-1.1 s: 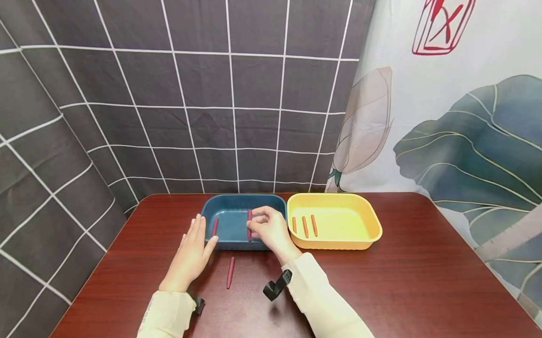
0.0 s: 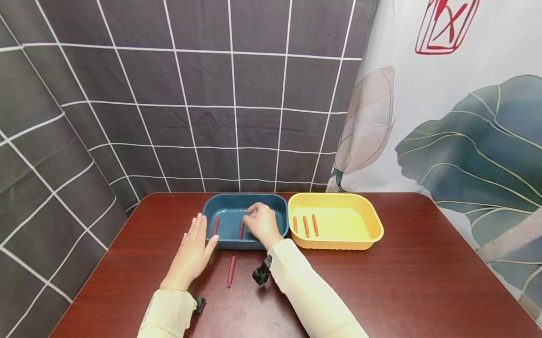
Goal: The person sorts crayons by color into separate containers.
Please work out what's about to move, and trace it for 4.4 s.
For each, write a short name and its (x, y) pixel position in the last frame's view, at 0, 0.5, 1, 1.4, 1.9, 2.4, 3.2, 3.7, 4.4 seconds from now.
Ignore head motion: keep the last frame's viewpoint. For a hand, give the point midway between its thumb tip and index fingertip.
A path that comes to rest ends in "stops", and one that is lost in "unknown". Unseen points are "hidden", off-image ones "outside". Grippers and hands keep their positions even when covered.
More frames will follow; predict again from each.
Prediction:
dark red crayon: (231, 271) (231, 271) (231, 271) (231, 271) (231, 271) (231, 272) (236, 267) (235, 267) (237, 260)
right hand: (248, 216) (252, 217) (248, 236) (243, 255) (240, 268) (236, 267) (239, 269) (239, 269) (238, 262)

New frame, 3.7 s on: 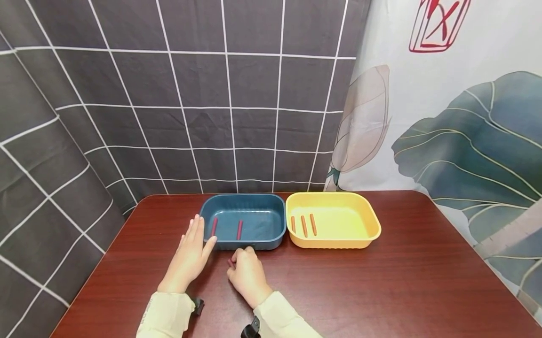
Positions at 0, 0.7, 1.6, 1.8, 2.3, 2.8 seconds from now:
dark red crayon: (233, 268) (234, 261) (238, 249) (238, 244) (248, 225) (253, 224)
right hand: (237, 270) (235, 262) (238, 242) (239, 236) (249, 217) (255, 216)

